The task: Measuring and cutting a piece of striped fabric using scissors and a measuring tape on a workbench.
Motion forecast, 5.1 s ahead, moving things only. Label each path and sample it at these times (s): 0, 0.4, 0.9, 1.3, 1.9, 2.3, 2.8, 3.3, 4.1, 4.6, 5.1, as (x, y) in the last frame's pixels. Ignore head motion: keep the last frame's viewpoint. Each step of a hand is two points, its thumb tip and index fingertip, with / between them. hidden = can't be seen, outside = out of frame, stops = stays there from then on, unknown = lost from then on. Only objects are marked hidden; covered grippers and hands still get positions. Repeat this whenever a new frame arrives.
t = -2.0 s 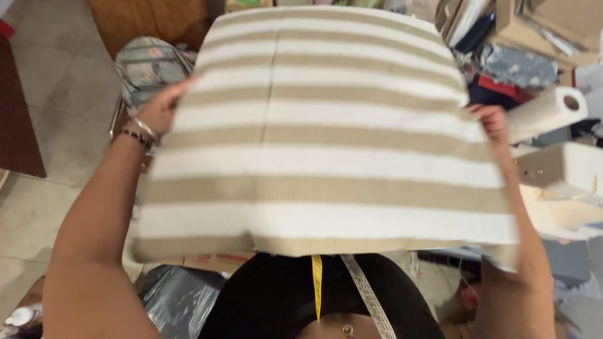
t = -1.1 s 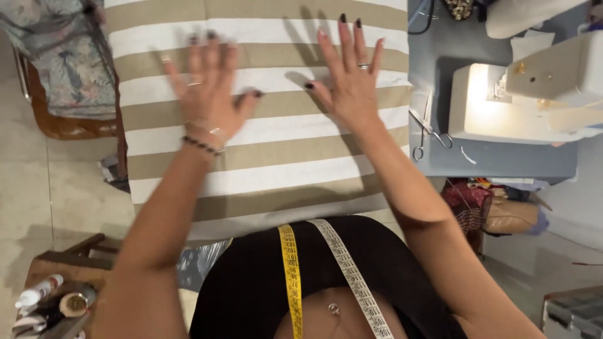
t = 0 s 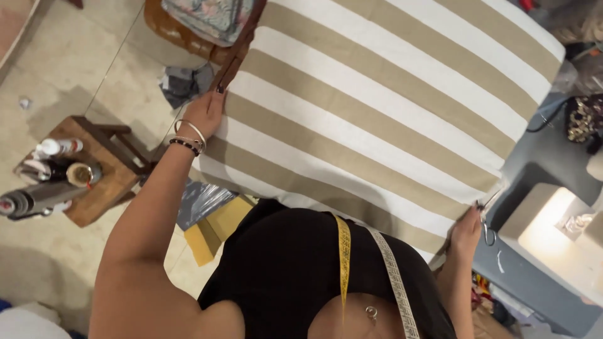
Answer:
beige and white striped fabric-covered cushion: (372, 113) (375, 109) (362, 156) (352, 175) (355, 177) (347, 179) (348, 159) (369, 107) (378, 117) (532, 196) (434, 118)
left hand: (222, 90)/(223, 99) (214, 95)/(212, 110) (196, 139)/(198, 151) (189, 138)/(189, 152) (204, 166)/(190, 147) (276, 198)/(273, 193) (283, 199)/(279, 196) (272, 201)/(273, 201) (266, 204)/(270, 206) unknown
right hand: (478, 205)/(467, 201) (475, 207)/(468, 206) (445, 246)/(431, 255) (437, 254)/(432, 252) (423, 263)/(430, 266) (368, 237)/(359, 230) (375, 250)/(375, 251) (438, 211)/(437, 202) (493, 22)/outside outside outside

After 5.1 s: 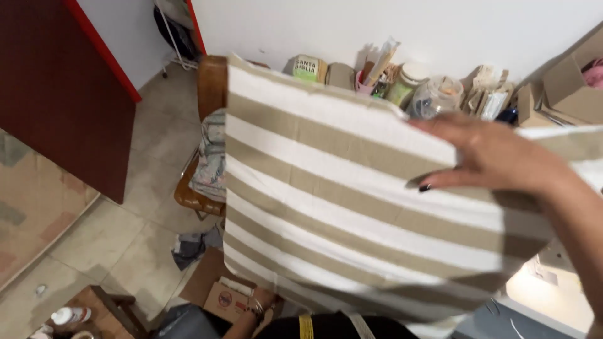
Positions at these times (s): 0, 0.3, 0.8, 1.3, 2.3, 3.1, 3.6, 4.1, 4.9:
beige and white striped fabric-covered cushion: (367, 198) (355, 198) (342, 239) (339, 260) (335, 271) (322, 254) (337, 266) (331, 273) (332, 274)
left hand: (283, 331)/(282, 330) (278, 314)/(273, 310) (272, 307)/(271, 306) (234, 277)/(232, 272) (269, 294)/(266, 292) (333, 315)/(335, 330) (357, 334)/(351, 335) (376, 338)/(369, 337) outside
right hand: (425, 194)/(403, 128) (403, 147)/(402, 110) (365, 299)/(361, 267) outside/(370, 337) (416, 337)/outside outside outside outside outside

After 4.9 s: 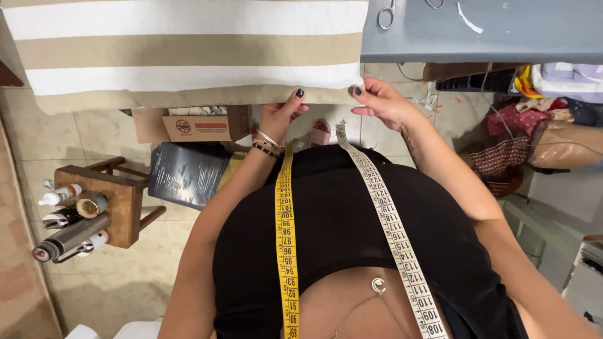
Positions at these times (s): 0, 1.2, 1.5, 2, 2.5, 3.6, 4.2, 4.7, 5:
left hand: (300, 94)/(298, 96) (311, 86)/(307, 91) (311, 85)/(306, 89) (311, 87)/(305, 90) (309, 94)/(302, 94) (307, 100)/(310, 111) (313, 93)/(317, 93) (316, 95)/(314, 102) (313, 107)/(312, 106)
right hand: (350, 88)/(350, 90) (335, 83)/(337, 89) (334, 82)/(338, 89) (334, 82)/(338, 88) (339, 87)/(340, 89) (331, 96)/(337, 76) (336, 63)/(338, 65) (328, 79)/(327, 76) (325, 92)/(322, 80)

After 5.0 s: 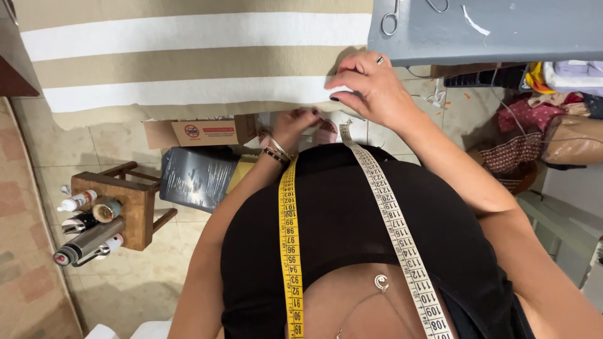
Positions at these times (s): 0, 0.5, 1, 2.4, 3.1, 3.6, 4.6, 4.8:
beige and white striped fabric-covered cushion: (198, 49) (195, 48) (201, 1) (182, 32) (183, 49) (180, 36) outside (183, 5)
left hand: (319, 111)/(318, 110) (317, 106)/(318, 119) (288, 96)/(287, 103) (280, 129)/(280, 130) (296, 109)/(292, 112) (284, 110)/(271, 100) (283, 104)/(271, 106) (277, 116)/(265, 109)
right hand: (331, 98)/(328, 86) (332, 96)/(331, 76) (353, 95)/(352, 95) (342, 115)/(341, 116) (312, 112)/(309, 108) (306, 106)/(305, 96) (313, 109)/(317, 112) (315, 108)/(319, 113)

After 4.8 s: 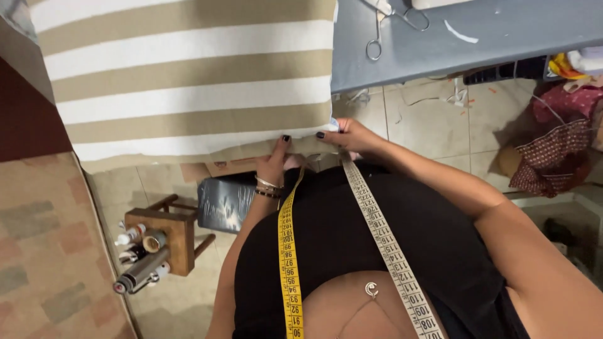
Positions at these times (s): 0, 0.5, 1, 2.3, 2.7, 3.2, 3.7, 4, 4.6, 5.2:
beige and white striped fabric-covered cushion: (193, 66) (195, 78) (193, 97) (73, 86) (57, 91) (54, 97) (60, 91) (71, 89) (63, 100) (80, 91)
left hand: (287, 144)/(276, 138) (287, 145)/(277, 135) (282, 151)/(277, 147) (102, 146)/(110, 143) (86, 148)/(97, 144) (94, 152)/(96, 149) (104, 155)/(113, 148) (113, 144)/(119, 140) (118, 156)/(124, 150) (156, 140)/(149, 135)
right hand: (317, 135)/(321, 138) (326, 149)/(330, 152) (328, 144)/(333, 153) (131, 152)/(105, 138) (130, 157)/(113, 135) (123, 159)/(109, 138) (132, 157)/(109, 136) (133, 156)/(110, 135) (137, 170)/(107, 135) (131, 151)/(110, 147)

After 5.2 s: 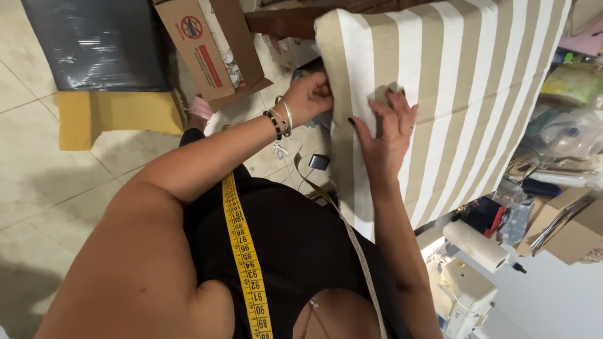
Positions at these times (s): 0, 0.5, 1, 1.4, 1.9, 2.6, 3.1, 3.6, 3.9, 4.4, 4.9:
beige and white striped fabric-covered cushion: (443, 108) (454, 110) (448, 110) (447, 109) (450, 110) (457, 109) (449, 116) (447, 124) (456, 130) (454, 153) (415, 184)
left hand: (335, 101)/(338, 88) (362, 108)/(359, 98) (363, 108)/(356, 102) (367, 95)/(358, 73) (356, 101)/(361, 89) (371, 95)/(365, 87) (360, 94)/(361, 81) (356, 101)/(360, 82) (369, 89)/(362, 76) (366, 87)/(359, 76) (335, 74)/(321, 69)
right hand: (354, 117)/(370, 105) (406, 107)/(406, 114) (397, 105)/(387, 107) (371, 111)/(371, 89) (374, 108)/(381, 79) (390, 107)/(392, 110) (375, 105)/(388, 91) (345, 112)/(375, 96) (381, 110)/(397, 108) (358, 179)/(368, 172) (388, 236)/(397, 240)

